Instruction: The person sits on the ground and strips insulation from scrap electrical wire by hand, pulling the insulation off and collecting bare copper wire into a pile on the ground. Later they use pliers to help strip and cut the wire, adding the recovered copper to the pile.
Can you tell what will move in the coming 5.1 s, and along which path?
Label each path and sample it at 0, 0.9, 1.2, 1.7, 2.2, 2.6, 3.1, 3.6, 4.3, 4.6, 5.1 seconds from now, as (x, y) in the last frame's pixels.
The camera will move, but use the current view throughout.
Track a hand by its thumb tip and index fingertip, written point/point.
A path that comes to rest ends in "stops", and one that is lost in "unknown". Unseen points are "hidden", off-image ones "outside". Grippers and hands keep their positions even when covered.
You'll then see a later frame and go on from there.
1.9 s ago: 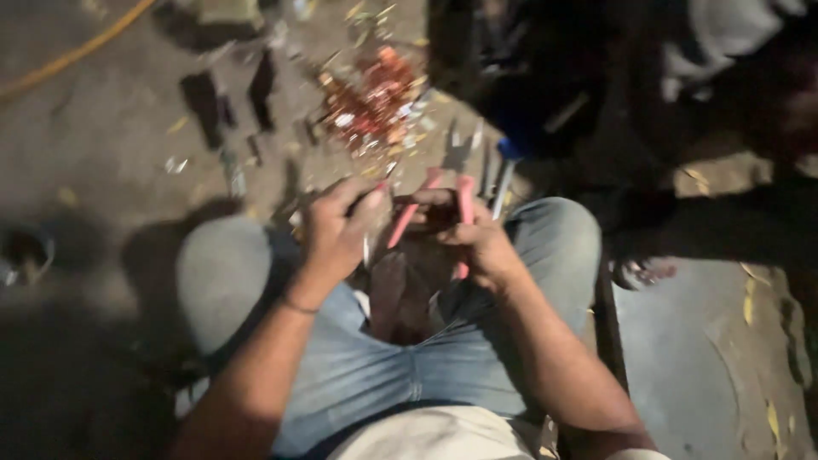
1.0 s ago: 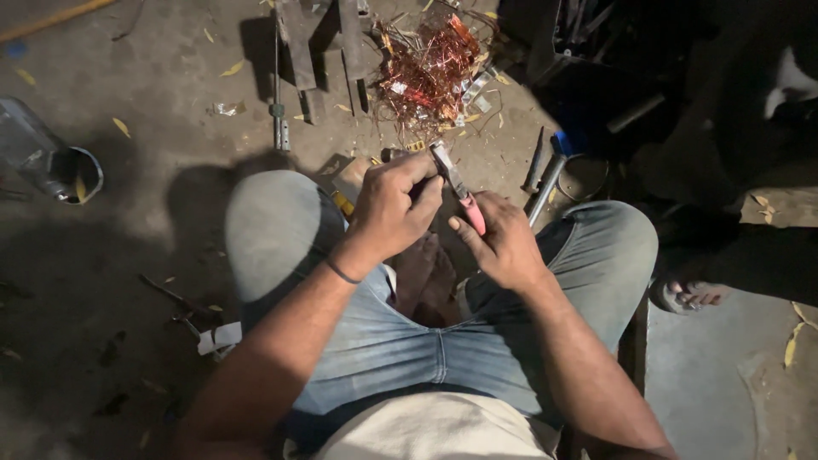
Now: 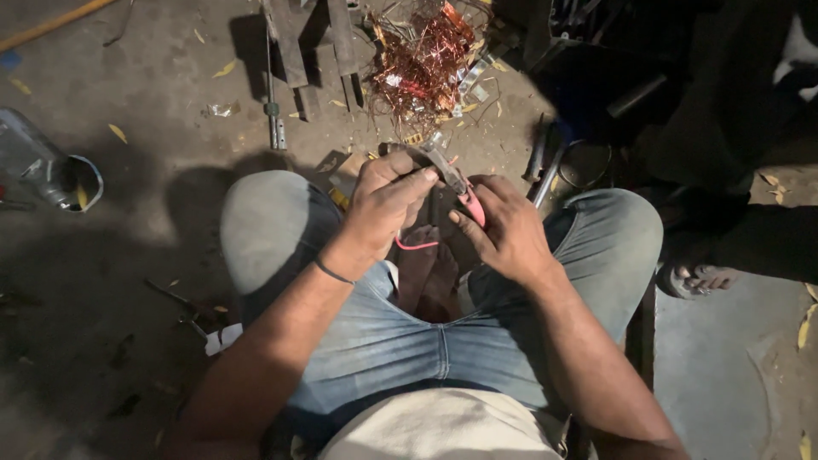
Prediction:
pliers with pink handles: (461, 189) (457, 191) (451, 179) (476, 191) (479, 185) (469, 179) (479, 183) (472, 180) (465, 183) (457, 183) (459, 199)
red insulated wire: (406, 245) hidden hidden hidden (424, 240) (431, 223) (439, 200) (448, 176) (456, 198) (418, 233) (418, 250)
left hand: (431, 176)/(442, 175) (430, 179)/(424, 178) (433, 166)/(430, 161) (451, 174)/(446, 183) (446, 177)/(451, 183) (448, 176)/(444, 174) (473, 184)/(446, 183) (473, 180)/(437, 191) (445, 165)/(443, 165) (432, 164)/(435, 172) (424, 173)/(427, 173)
right hand: (453, 221)/(464, 195) (455, 225)/(454, 203) (456, 220)/(461, 193) (468, 224)/(474, 201) (480, 216)/(486, 183) (471, 208)/(482, 194) (478, 206)/(484, 194) (480, 206)/(483, 199) (454, 218)/(452, 214) (448, 217)/(451, 204) (459, 212)/(465, 190)

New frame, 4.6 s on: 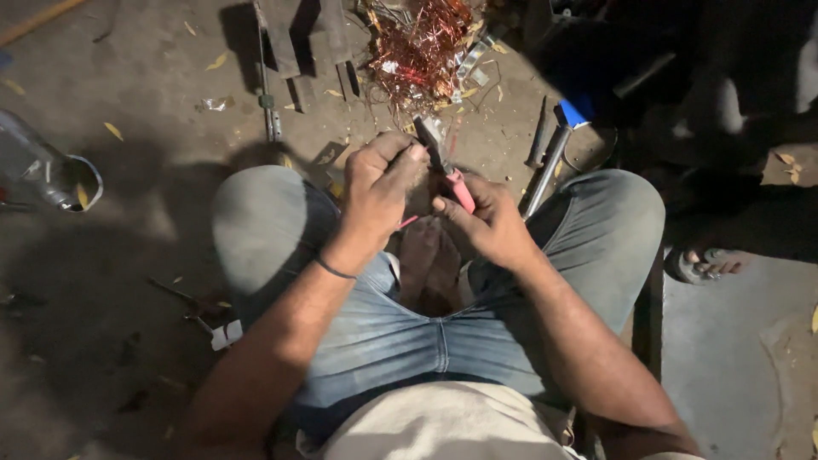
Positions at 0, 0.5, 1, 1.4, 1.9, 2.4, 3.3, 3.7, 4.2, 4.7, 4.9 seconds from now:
pliers with pink handles: (447, 170) (450, 186) (430, 171) (447, 180) (512, 138) (499, 136) (443, 174) (451, 195) (438, 178) stops
red insulated wire: (406, 222) (407, 239) (397, 252) (413, 244) (437, 231) (415, 224) hidden hidden hidden (396, 254) (395, 252)
left hand: (419, 150)/(423, 160) (410, 161)/(414, 160) (413, 173)/(404, 165) (444, 188)/(421, 184) (420, 157)/(378, 184) (398, 153)/(399, 164) (418, 160)/(417, 156) (414, 176)/(415, 162) (412, 170)/(408, 166) (398, 172)/(407, 179) (397, 170)/(404, 172)
right hand: (438, 205)/(442, 192) (450, 200)/(456, 177) (442, 205)/(450, 186) (460, 207)/(469, 194) (493, 164)/(490, 181) (487, 181)/(481, 166) (443, 220)/(446, 187) (451, 216)/(451, 192) (442, 215)/(457, 205) (459, 220)/(461, 182) (458, 219)/(457, 185)

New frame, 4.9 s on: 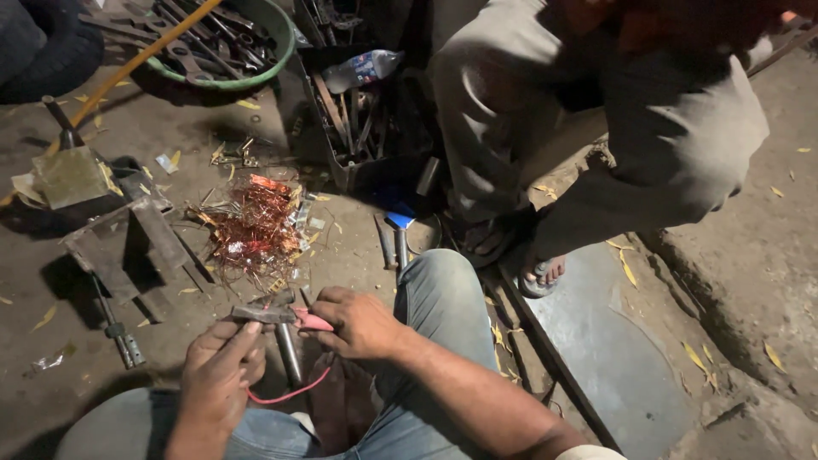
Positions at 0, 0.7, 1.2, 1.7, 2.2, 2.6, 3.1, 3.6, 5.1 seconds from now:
pliers with pink handles: (289, 317) (288, 318) (292, 319) (307, 311) (295, 317) (302, 311) (297, 298) (334, 270) hidden
red insulated wire: (279, 400) hidden hidden (270, 312) (263, 320) (257, 327) (265, 313) (275, 339) (279, 293)
left hand: (250, 329)/(258, 327) (259, 322)/(260, 326) (263, 322)/(255, 323) (265, 323)/(261, 325) (265, 320)/(264, 317) (273, 320)/(267, 315) (280, 304)/(266, 324) (258, 315)/(238, 352) (265, 287)/(262, 288)
right hand: (321, 341)/(308, 316) (304, 349)/(303, 325) (309, 352)/(311, 331) (317, 345)/(309, 335) (309, 343)/(310, 321) (318, 334)/(326, 320) (313, 315)/(318, 307) (341, 293)/(358, 295) (294, 302)/(300, 301)

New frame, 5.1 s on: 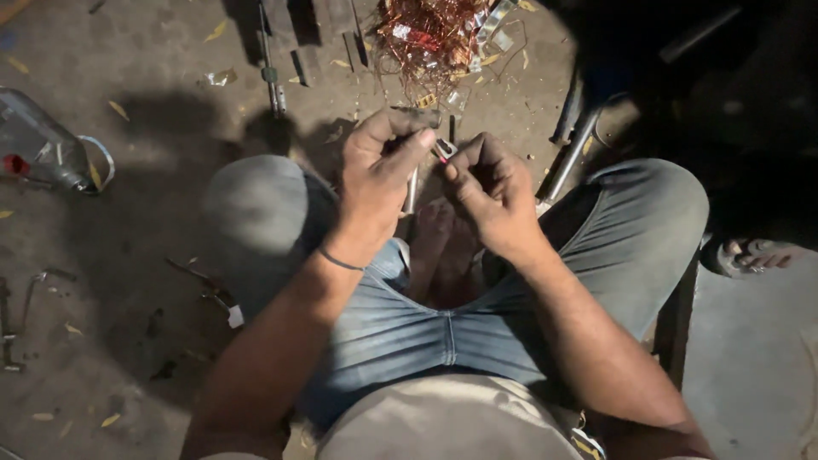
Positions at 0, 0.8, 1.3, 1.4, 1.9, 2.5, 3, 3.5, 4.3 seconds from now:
red insulated wire: (441, 157) (455, 204) (452, 200) (453, 198) (450, 204) (448, 207) (445, 218) (423, 176) (428, 185)
left hand: (429, 142)/(425, 141) (445, 184)/(444, 180) (447, 182)/(445, 179) (448, 182)/(449, 178) (445, 183)/(446, 179) (442, 189)/(443, 185) (444, 190)/(444, 188) (416, 178)/(417, 172) (422, 182)/(425, 177)
right hand: (452, 176)/(460, 178) (462, 191)/(469, 186) (464, 194)/(466, 190) (465, 193)/(466, 191) (461, 194)/(464, 195) (458, 199)/(460, 199) (459, 199)/(464, 200) (434, 197)/(447, 199) (436, 196)/(444, 195)

